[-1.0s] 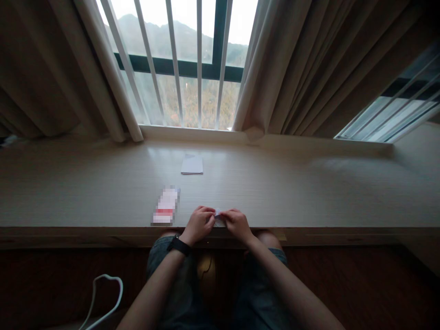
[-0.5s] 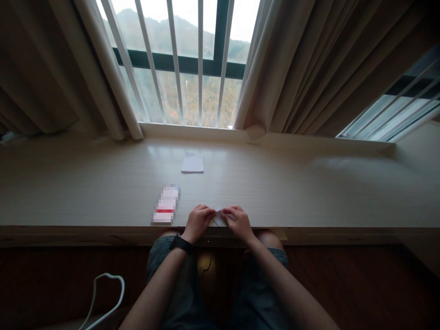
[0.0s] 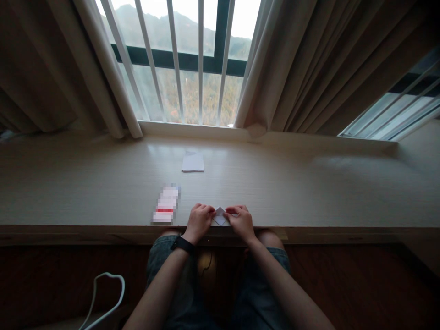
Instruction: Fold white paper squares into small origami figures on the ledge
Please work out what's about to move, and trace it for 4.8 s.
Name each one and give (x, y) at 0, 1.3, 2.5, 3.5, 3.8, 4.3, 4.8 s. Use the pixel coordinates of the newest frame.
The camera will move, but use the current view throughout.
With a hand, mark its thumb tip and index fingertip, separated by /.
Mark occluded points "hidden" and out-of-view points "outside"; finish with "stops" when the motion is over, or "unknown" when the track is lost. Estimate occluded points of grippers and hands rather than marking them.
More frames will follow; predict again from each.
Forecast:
right hand: (226, 213)/(226, 210) (225, 213)/(221, 210) (223, 224)/(218, 211) (224, 215)/(220, 212) (224, 218)/(219, 213) (225, 218)/(220, 213) (228, 214)/(226, 206)

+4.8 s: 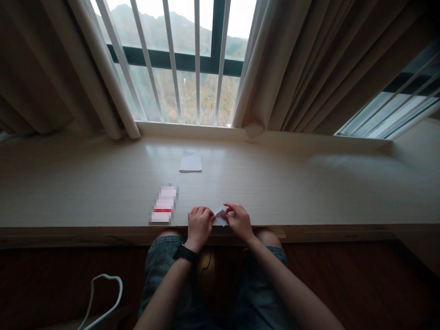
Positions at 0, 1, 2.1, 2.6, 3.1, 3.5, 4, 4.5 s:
left hand: (214, 216)/(214, 217) (219, 209)/(218, 211) (218, 208)/(216, 201) (222, 212)/(221, 211) (220, 212)/(217, 207) (219, 213)/(217, 209) (217, 209)/(217, 206) (221, 216)/(220, 210)

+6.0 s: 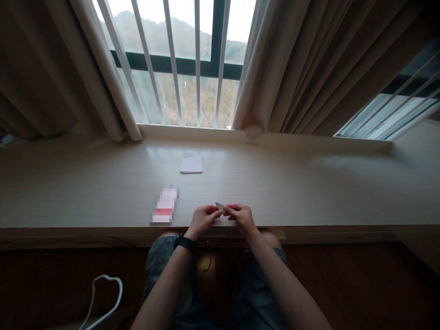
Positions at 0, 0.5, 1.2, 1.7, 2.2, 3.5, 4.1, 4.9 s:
small folded white origami paper: (222, 209) (222, 214) (221, 217) (221, 218) (222, 218) (220, 215) stops
right hand: (225, 207)/(224, 207) (226, 209)/(223, 204) (224, 212)/(224, 212) (222, 212)/(223, 213) (223, 210)/(225, 206) (222, 208)/(221, 220) (219, 213)/(222, 223) (218, 218)/(223, 227)

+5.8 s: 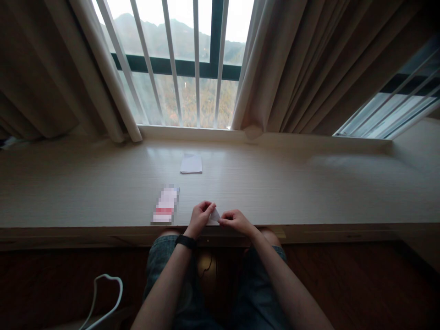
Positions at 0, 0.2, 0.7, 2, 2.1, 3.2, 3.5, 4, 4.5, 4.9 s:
small folded white origami paper: (214, 216) (215, 216) (220, 213) (225, 216) (225, 216) (221, 208) stops
left hand: (215, 204)/(214, 208) (216, 205)/(215, 210) (220, 208)/(220, 210) (222, 213)/(220, 219) (221, 211)/(220, 216) (218, 208)/(221, 206) (218, 208)/(220, 208) (220, 208)/(221, 207) (220, 208)/(221, 207) (222, 211)/(223, 209)
right hand: (218, 221)/(221, 228) (217, 216)/(220, 223) (220, 210)/(221, 218) (228, 203)/(231, 215) (228, 203)/(229, 214) (225, 209)/(221, 211) (222, 210)/(219, 212) (221, 210)/(219, 210) (222, 211)/(218, 208) (222, 211)/(219, 206)

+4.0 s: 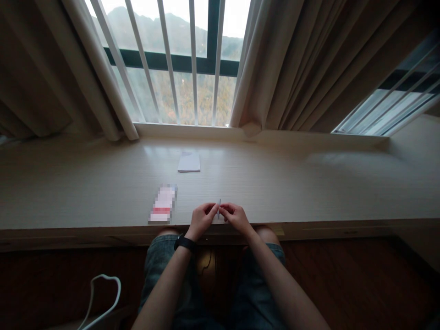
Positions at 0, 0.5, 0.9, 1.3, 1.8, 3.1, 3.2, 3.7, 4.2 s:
left hand: (218, 207)/(219, 206) (218, 206)/(219, 206) (220, 210)/(221, 208) (218, 211)/(221, 205) (219, 211)/(220, 205) (216, 213)/(220, 209) (220, 221)/(224, 214) (221, 229)/(225, 217) (221, 230)/(227, 222)

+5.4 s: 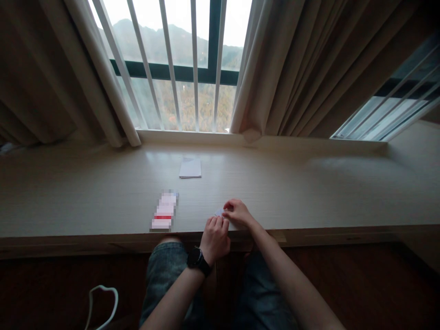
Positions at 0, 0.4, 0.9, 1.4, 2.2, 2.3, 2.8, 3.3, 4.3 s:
left hand: (226, 235)/(229, 227) (225, 235)/(228, 227) (225, 244)/(229, 228) (228, 245)/(230, 227) (228, 242)/(230, 233) (228, 241)/(230, 232) (227, 239)/(231, 231) (227, 237)/(230, 230) (211, 215)/(213, 207)

